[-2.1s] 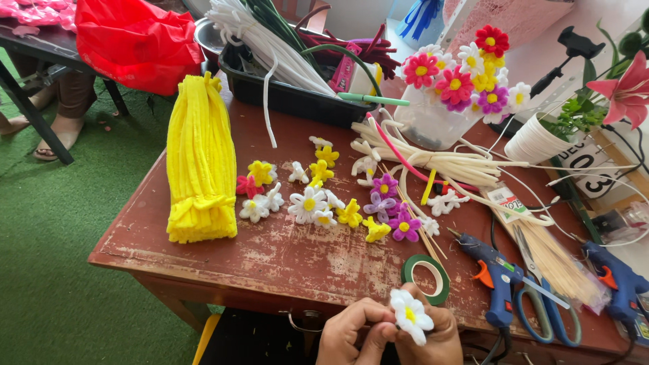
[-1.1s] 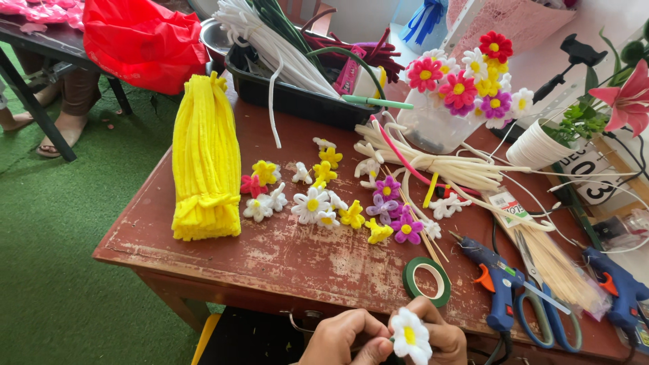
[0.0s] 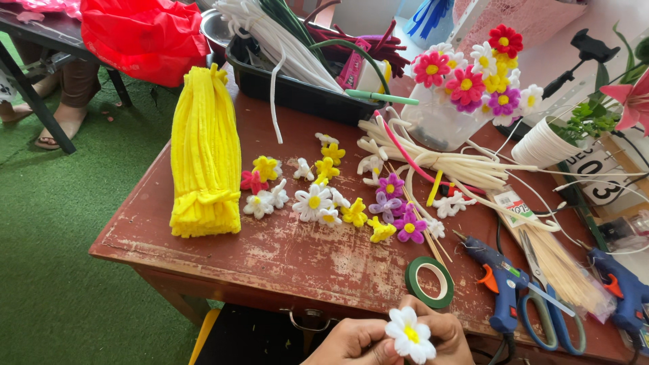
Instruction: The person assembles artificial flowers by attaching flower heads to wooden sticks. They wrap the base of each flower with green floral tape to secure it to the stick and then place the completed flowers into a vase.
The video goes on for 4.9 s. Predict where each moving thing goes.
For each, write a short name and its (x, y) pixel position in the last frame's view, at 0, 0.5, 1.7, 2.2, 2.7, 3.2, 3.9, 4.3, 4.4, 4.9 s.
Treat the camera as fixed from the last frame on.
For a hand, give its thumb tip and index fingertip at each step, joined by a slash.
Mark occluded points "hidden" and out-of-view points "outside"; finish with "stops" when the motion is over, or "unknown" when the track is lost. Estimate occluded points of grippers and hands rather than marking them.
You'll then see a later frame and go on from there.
white pipe-cleaner flower on a stem: (411, 336) (427, 327) (426, 305) (432, 317) (436, 318) (415, 266) (420, 264) (426, 249) (425, 237) (458, 258)
left hand: (399, 347)/(409, 350) (402, 337)/(397, 334) (404, 329)/(402, 315) (411, 336)/(407, 322) (405, 328)/(405, 319) (388, 296)/(389, 296) (393, 302)/(395, 307) (383, 287)/(380, 282) (381, 281)/(376, 278) (400, 310)/(399, 296)
right hand: (398, 360)/(402, 345) (405, 342)/(401, 317) (404, 322)/(402, 318) (400, 326)/(403, 320) (404, 324)/(404, 314) (397, 300)/(394, 291) (397, 295)/(392, 290) (398, 286)/(392, 281) (394, 283)/(386, 275) (405, 293)/(408, 293)

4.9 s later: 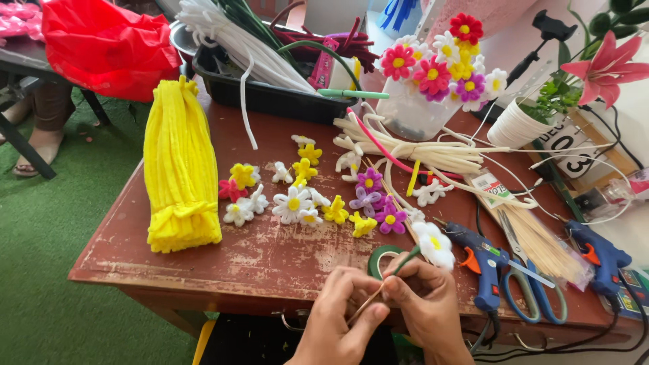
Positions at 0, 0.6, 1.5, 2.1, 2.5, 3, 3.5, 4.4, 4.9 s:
white pipe-cleaner flower on a stem: (432, 245) (419, 240) (420, 224) (406, 215) (397, 215) (399, 210) (410, 226) (373, 232) (324, 249)
green floral tape roll: (388, 265) (388, 265) (388, 265) (388, 265) (388, 265) (388, 265) (388, 265) (374, 276) (382, 272)
left hand: (381, 302)/(379, 288) (373, 289)/(379, 280) (362, 280)/(362, 273) (362, 269)/(365, 268) (372, 276)/(370, 276) (370, 274)/(365, 274) (370, 275)/(371, 272) (331, 298)/(339, 283) (304, 319)/(312, 302)
right hand: (385, 285)/(389, 284) (381, 290)/(379, 289) (376, 281)/(373, 280) (367, 283)/(371, 286) (369, 283)/(372, 286) (367, 283)/(370, 284) (372, 283)/(363, 278) (375, 267)/(370, 258) (367, 290)/(380, 260)

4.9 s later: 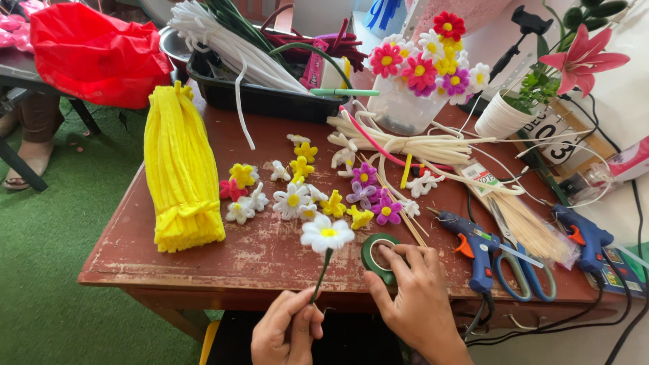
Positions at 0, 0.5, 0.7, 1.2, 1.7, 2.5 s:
white pipe-cleaner flower on a stem: (328, 237) (365, 284) (374, 288) (344, 328) (357, 346) (360, 345)
left hand: (311, 304)/(318, 288) (322, 333)/(322, 316) (325, 342)/(329, 314) (343, 331)/(344, 327) (356, 363)/outside (356, 357)/outside
right hand: (370, 276)/(380, 247) (337, 320)/(333, 312) (338, 323)/(337, 316) (361, 346)/(351, 332) (346, 364)/(354, 363) (372, 358)/(356, 327)

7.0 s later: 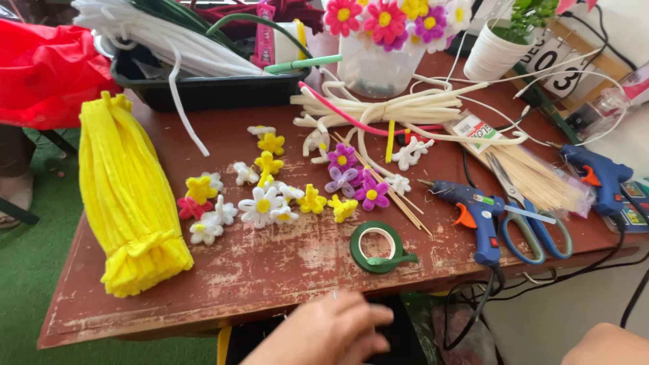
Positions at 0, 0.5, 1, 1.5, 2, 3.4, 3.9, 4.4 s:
green floral tape roll: (376, 246) (376, 246) (376, 246) (376, 246) (367, 262) (352, 269) stops
wooden skewer: (398, 200) (410, 203) (377, 200) (341, 317) (357, 312) (305, 307) (313, 313) (317, 313)
left hand: (386, 342)/(392, 311) (405, 208)/(413, 206) (454, 306)/(458, 302) (357, 311)/(360, 297) (387, 317)/(377, 282) (319, 309)/(321, 265) (327, 308)/(325, 300) (333, 309)/(332, 292)

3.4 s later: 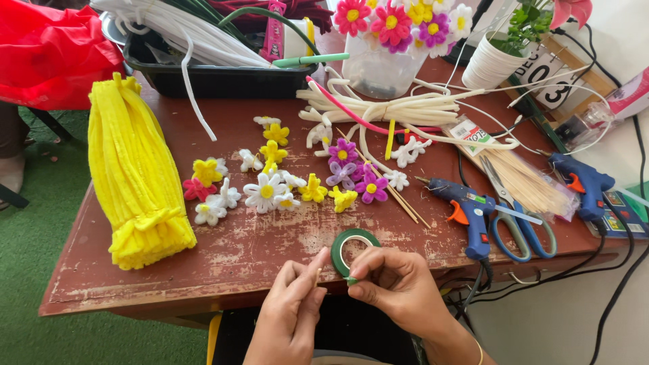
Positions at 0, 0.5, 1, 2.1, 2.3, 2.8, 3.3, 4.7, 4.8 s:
green floral tape roll: (356, 252) (355, 252) (355, 251) (390, 235) stops
wooden skewer: (312, 282) (321, 285) (325, 286) (285, 321) (282, 328) (280, 337) (335, 326) (362, 287) (360, 289)
left hand: (323, 289)/(326, 248) (332, 286)/(330, 279) (337, 287)/(337, 271) (324, 291)/(326, 289) (322, 294)/(325, 298) (338, 311)/(333, 311) (355, 319)/(349, 318) (301, 242)/(313, 224) (250, 210)/(269, 185)
right hand: (348, 289)/(357, 280) (344, 283)/(346, 283) (343, 281)/(346, 286) (332, 288)/(331, 284) (333, 291)/(331, 282) (344, 311)/(340, 305) (358, 318)/(356, 312) (363, 271)/(369, 280) (362, 270)/(369, 280)

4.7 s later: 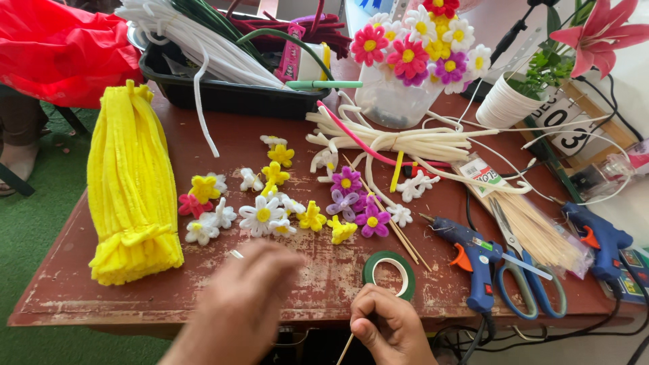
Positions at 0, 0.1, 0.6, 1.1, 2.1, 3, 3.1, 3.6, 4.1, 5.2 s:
wooden skewer: (350, 342) (348, 343) (347, 339) (322, 357) (327, 349) (291, 362) (290, 359) (303, 352) (326, 359) (332, 341)
white pipe-cleaner daisy with narrow petals: (262, 215) (262, 215) (267, 211) (301, 263) (353, 297) (363, 309) (359, 307) (357, 314) (358, 319) (353, 295)
left hand: (290, 280)/(305, 261) (240, 239)/(263, 215) (268, 223)/(266, 187) (299, 266)/(297, 239) (351, 307)/(349, 308) (357, 330)/(352, 327) (351, 324)/(346, 323) (344, 324)/(343, 321) (347, 325)/(351, 327) (355, 318)/(347, 308)
right hand: (353, 319)/(360, 327) (353, 318)/(359, 327) (355, 312)/(360, 323) (375, 325)/(368, 324) (350, 335)/(348, 324) (361, 317)/(367, 316) (360, 320)/(360, 314) (357, 313)/(356, 312) (348, 325)/(352, 321) (360, 307)/(356, 307)

